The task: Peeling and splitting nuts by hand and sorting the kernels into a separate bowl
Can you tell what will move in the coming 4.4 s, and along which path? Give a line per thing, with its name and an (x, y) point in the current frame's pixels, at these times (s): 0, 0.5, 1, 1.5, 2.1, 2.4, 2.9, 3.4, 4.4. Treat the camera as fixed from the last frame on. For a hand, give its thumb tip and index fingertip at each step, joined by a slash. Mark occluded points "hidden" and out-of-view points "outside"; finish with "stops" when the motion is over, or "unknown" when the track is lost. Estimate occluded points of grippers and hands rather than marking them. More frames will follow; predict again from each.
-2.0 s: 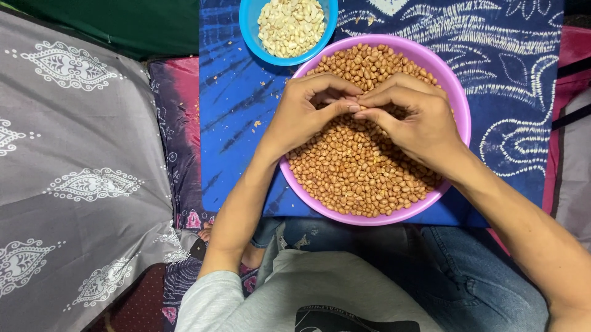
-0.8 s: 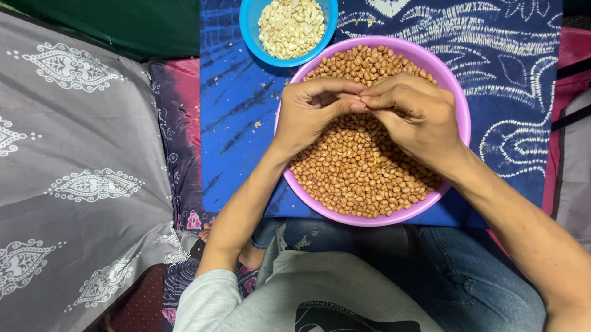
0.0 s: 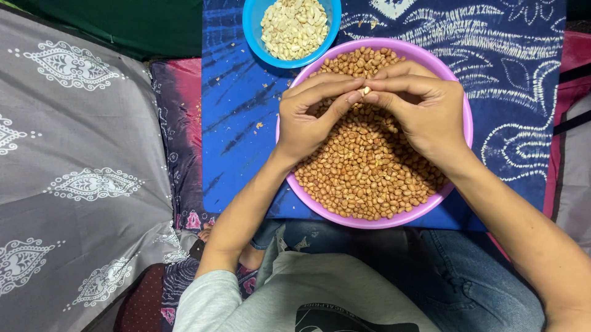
peanut: (366, 90) (367, 93) (363, 109) (355, 114) (364, 101) (360, 110) (360, 108) (362, 105) (361, 99)
left hand: (357, 99)/(359, 85) (353, 103)/(365, 95) (349, 117)/(356, 113) (345, 114)/(345, 113) (358, 112)/(358, 98) (354, 112)/(355, 105) (353, 110)/(348, 101) (356, 113)/(357, 99) (357, 117)/(358, 94)
right hand: (369, 98)/(369, 86) (372, 102)/(367, 90) (368, 114)/(361, 105) (360, 119)/(353, 109) (372, 106)/(373, 95) (374, 116)/(371, 111) (364, 115)/(370, 107) (378, 106)/(374, 100) (371, 99)/(389, 70)

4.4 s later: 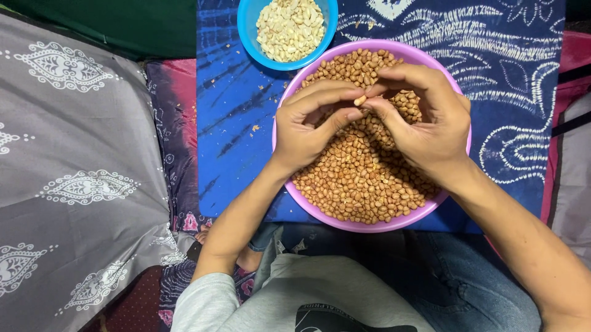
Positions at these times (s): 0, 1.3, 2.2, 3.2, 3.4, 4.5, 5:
peanut: (360, 100) (378, 91) (370, 96) (361, 100) (360, 100) (359, 100) (360, 93)
left hand: (357, 118)/(358, 94) (344, 100)/(345, 87) (358, 107)/(361, 93) (350, 100)/(352, 94) (351, 100)/(351, 94) (351, 105)/(354, 94) (352, 106)/(355, 92)
right hand: (371, 99)/(389, 71) (382, 101)/(380, 77) (380, 98)/(371, 90) (366, 108)/(361, 94) (364, 108)/(358, 93) (371, 106)/(367, 95) (367, 104)/(386, 68)

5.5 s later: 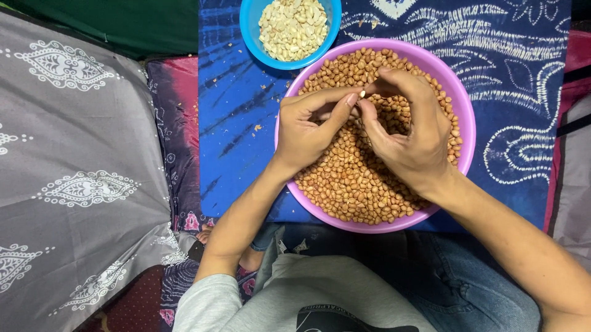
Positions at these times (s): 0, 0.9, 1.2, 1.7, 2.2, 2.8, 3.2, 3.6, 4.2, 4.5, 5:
peanut: (362, 94) (362, 99) (360, 103) (360, 109) (362, 106) (362, 111) (366, 114) (363, 106) (369, 106) (369, 102) (365, 109)
left hand: (352, 104)/(357, 91) (353, 109)/(355, 99) (352, 111)/(353, 102) (353, 111)/(349, 105) (354, 111)/(353, 102) (357, 114)/(356, 104) (359, 117)/(361, 108) (359, 110)/(356, 111) (364, 111)/(364, 97) (361, 107)/(362, 91) (366, 115)/(365, 103)
right hand: (366, 100)/(387, 68) (370, 111)/(372, 100) (369, 112)/(371, 105) (369, 115)/(368, 104) (370, 111)/(372, 90) (372, 119)/(365, 119) (374, 122)/(366, 120) (402, 96)/(400, 89) (383, 104)/(391, 88) (383, 102)/(396, 84) (384, 108)/(392, 89)

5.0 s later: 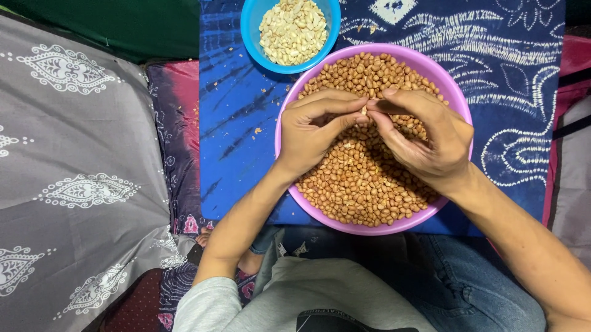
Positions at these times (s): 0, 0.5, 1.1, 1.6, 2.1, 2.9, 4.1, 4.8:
left hand: (366, 117)/(365, 105) (360, 114)/(365, 109) (356, 111)/(345, 76) (357, 117)/(358, 105) (354, 120)/(356, 93) (355, 120)/(359, 108) stops
right hand: (384, 109)/(391, 90) (378, 108)/(385, 100) (368, 114)/(368, 98) (374, 106)/(373, 102) (375, 118)/(374, 82) (369, 126)/(377, 85) (373, 122)/(379, 81) (369, 122)/(387, 86)

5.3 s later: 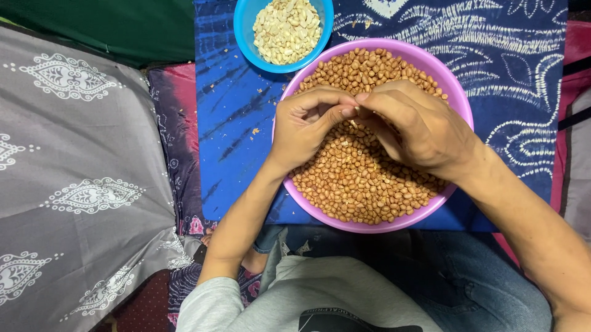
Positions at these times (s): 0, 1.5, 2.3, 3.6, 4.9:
peanut: (356, 108) (356, 121) (353, 124) (350, 122) hidden
left hand: (350, 112)/(351, 104) (351, 122)/(353, 112) (347, 123)/(349, 118) (345, 127)/(346, 114) (328, 106)/(333, 107)
right hand: (366, 121)/(366, 99) (357, 130)/(379, 94) (354, 131)/(377, 100) (357, 127)/(395, 87) (379, 129)/(374, 123)

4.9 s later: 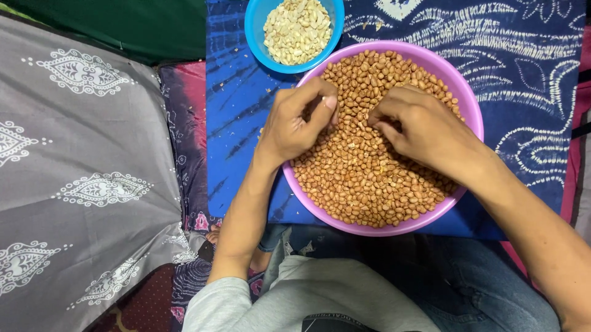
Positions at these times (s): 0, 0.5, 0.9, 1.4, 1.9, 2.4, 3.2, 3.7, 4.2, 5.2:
peanut: hidden hidden hidden (335, 110) (348, 101) (347, 109) (349, 111) (355, 98) (344, 87) (342, 84)
left hand: (333, 101)/(338, 103) (314, 68)/(321, 78) (321, 73)/(320, 73) (327, 94)/(327, 85) (341, 101)/(348, 97) (340, 108)/(345, 109) (343, 106)/(348, 111) (342, 98)/(346, 89) (331, 88)/(341, 82) (335, 88)/(335, 74)
right hand: (383, 126)/(378, 120) (346, 117)/(336, 106) (329, 122)/(322, 111) (347, 117)/(340, 108) (364, 108)/(355, 103) (357, 112)/(354, 110) (363, 112)/(353, 109) (362, 107)/(359, 96) (361, 97)/(354, 89) (353, 84)/(350, 76)

